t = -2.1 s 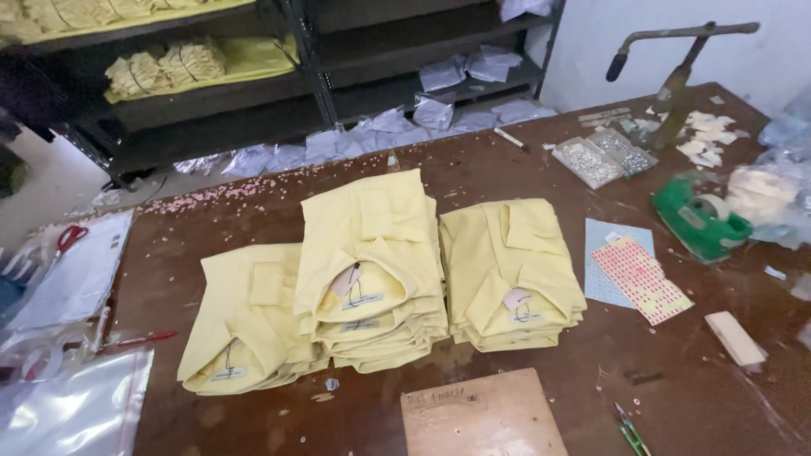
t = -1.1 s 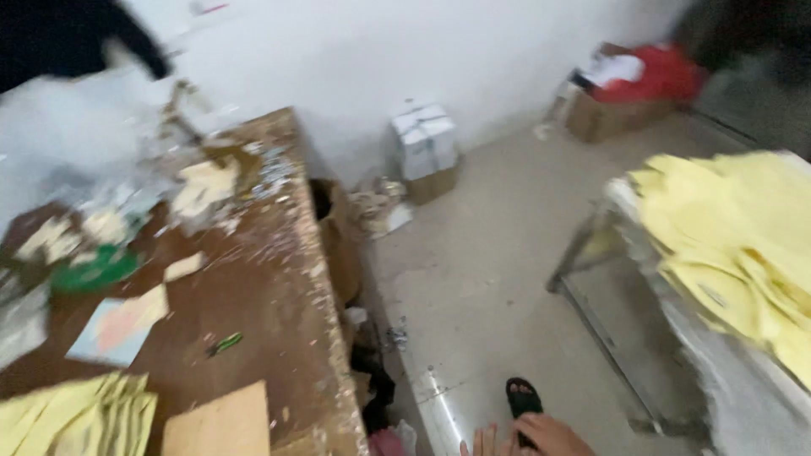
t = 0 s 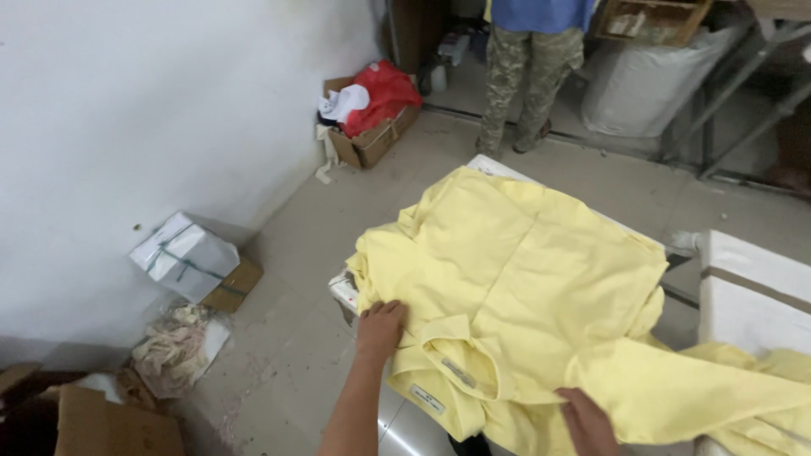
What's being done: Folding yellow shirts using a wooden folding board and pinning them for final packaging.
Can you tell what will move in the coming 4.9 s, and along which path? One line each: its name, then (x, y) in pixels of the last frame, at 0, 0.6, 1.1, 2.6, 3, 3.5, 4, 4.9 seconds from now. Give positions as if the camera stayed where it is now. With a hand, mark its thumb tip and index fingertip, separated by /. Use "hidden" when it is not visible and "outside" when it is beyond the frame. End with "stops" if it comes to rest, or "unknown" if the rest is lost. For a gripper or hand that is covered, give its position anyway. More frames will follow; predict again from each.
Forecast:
yellow long-sleeved shirt: (532, 298) (371, 441) outside outside outside outside outside outside
left hand: (396, 326)/(404, 309) outside outside outside outside outside outside outside
right hand: (566, 406)/(558, 393) (448, 454)/outside outside outside outside outside outside outside

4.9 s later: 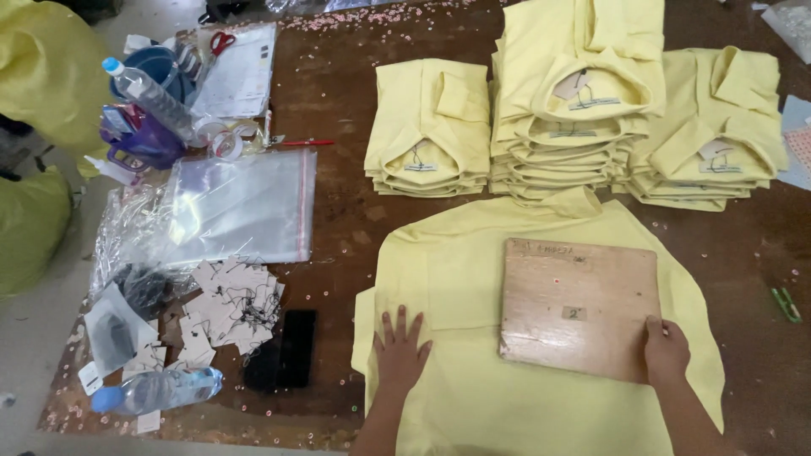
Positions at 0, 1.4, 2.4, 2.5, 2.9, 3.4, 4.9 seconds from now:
yellow long-sleeved shirt: (532, 336) (544, 335) (551, 350) (546, 337) (542, 311) (546, 311) (558, 306)
wooden folding board: (579, 309) (402, 317) stops
left hand: (430, 342)/(419, 313) (369, 434)/(370, 436) (385, 357)/(365, 335) (398, 366)/(379, 343) (478, 430)/(473, 390) (481, 428)/(478, 387) (421, 370)/(423, 354)

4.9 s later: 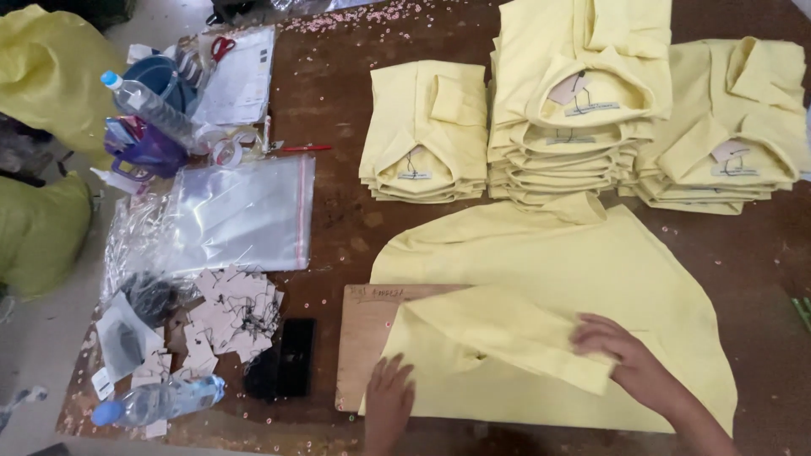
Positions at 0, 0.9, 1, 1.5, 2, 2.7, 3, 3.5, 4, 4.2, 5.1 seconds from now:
yellow long-sleeved shirt: (551, 323) (542, 308) (541, 320) (545, 357) (536, 357) (527, 377) (523, 367) (529, 360) (550, 357) (546, 349) (537, 352)
left hand: (412, 384)/(414, 368) (417, 253)/(409, 254) (413, 270)/(406, 274) (410, 351)/(407, 345) (405, 355)/(406, 345) (389, 357)/(411, 353) (397, 389)/(394, 362) (473, 378)/(465, 346) (539, 368)/(521, 339) (648, 403)/(627, 364) outside/(721, 406)
right hand: (614, 370)/(576, 350) (626, 249)/(621, 237) (653, 279)/(642, 262) (625, 323)/(620, 302) (535, 250)/(535, 241) (454, 257)/(465, 239) (466, 344)/(472, 321) (477, 321)/(480, 296) (686, 324)/(698, 292) (688, 318)/(694, 296) (674, 305)/(676, 309)

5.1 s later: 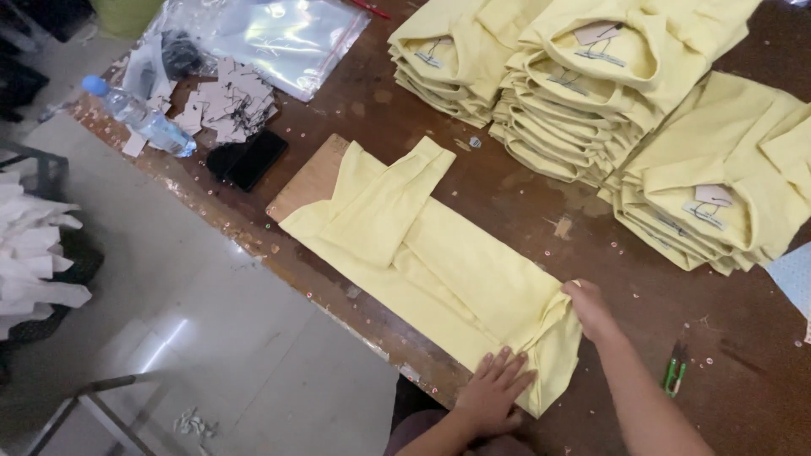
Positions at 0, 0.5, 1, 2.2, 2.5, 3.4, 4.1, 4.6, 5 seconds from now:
yellow long-sleeved shirt: (431, 260) (412, 244) (418, 249) (429, 248) (426, 249) (415, 241) (423, 242) (418, 248) (418, 229)
wooden folding board: (310, 180) (310, 180) (310, 180) (310, 180) (310, 180) (402, 304) (414, 305) (420, 313) (452, 286)
left hand: (519, 415)/(534, 371) (457, 350)/(455, 370) (446, 361)/(437, 346) (260, 213)/(273, 218) (265, 209)/(266, 219) (300, 282)/(304, 275) (313, 271)/(323, 283) (310, 274)/(314, 271) (337, 266)/(348, 269)
right hand: (565, 292)/(565, 296) (526, 275)/(512, 276) (522, 354)/(503, 326) (297, 167)/(284, 156) (330, 154)/(344, 160) (402, 245)/(401, 222) (432, 249)/(436, 261) (446, 288)/(444, 300) (427, 285)/(428, 284)

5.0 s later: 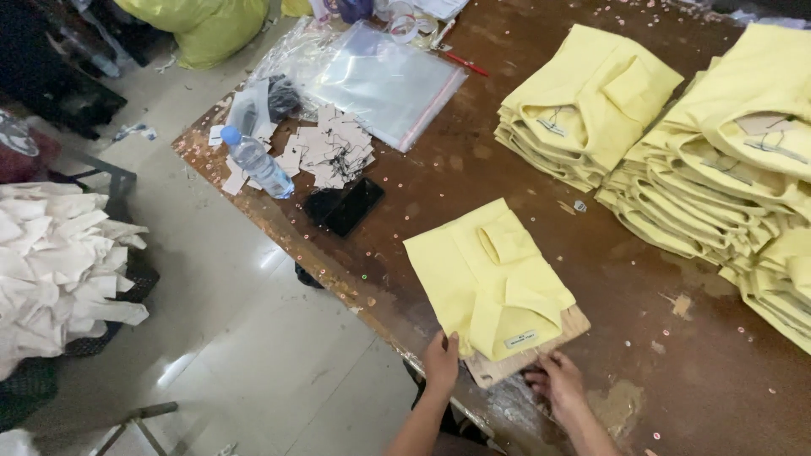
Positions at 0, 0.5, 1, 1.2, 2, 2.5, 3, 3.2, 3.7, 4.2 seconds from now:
yellow long-sleeved shirt: (489, 279) (495, 283) (486, 280) (489, 289) (494, 275) (494, 275) (494, 275) (494, 275) (490, 273) (497, 263)
wooden folding board: (539, 348) (611, 360) (691, 373) stops
paper hang tag with black string: hidden hidden hidden hidden hidden hidden (448, 281) (444, 300) hidden hidden
left hand: (454, 331)/(459, 333) (475, 347)/(472, 359) (425, 307)/(420, 318) (405, 283)/(400, 277) (319, 146)/(323, 125) (346, 143)/(353, 147) (440, 274)/(448, 274) (447, 286)/(449, 285) (456, 309)/(467, 298) (462, 306)/(466, 300)

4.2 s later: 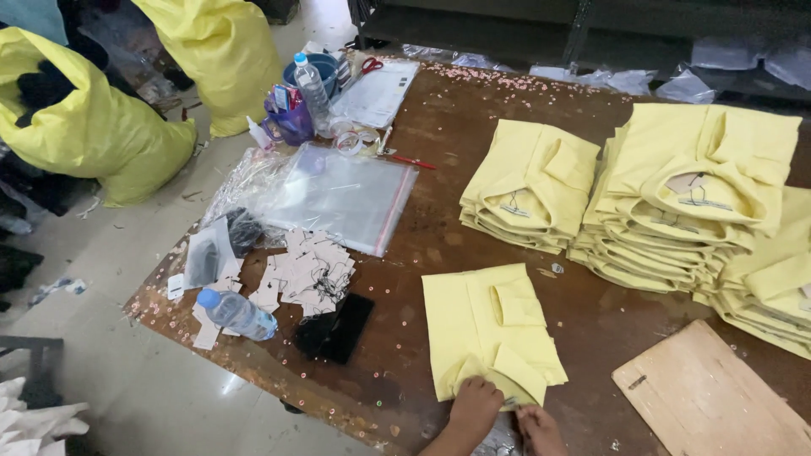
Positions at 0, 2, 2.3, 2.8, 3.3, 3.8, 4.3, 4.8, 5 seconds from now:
yellow long-sleeved shirt: (489, 334) (493, 358) stops
left hand: (492, 409)/(495, 402) (524, 439)/(531, 410) (517, 421)/(525, 394) (518, 423)/(527, 398) (518, 419)/(528, 393) (517, 416)/(527, 394) (521, 416)/(534, 395) (509, 419)/(514, 395) (495, 420)/(508, 394)
right hand: (518, 415)/(517, 415) (533, 450)/(532, 442) (523, 428)/(522, 430) (524, 425)/(523, 427) (528, 424)/(525, 425) (526, 423)/(524, 426) (526, 425)/(526, 424) (523, 436)/(540, 440) (513, 455)/(528, 445)

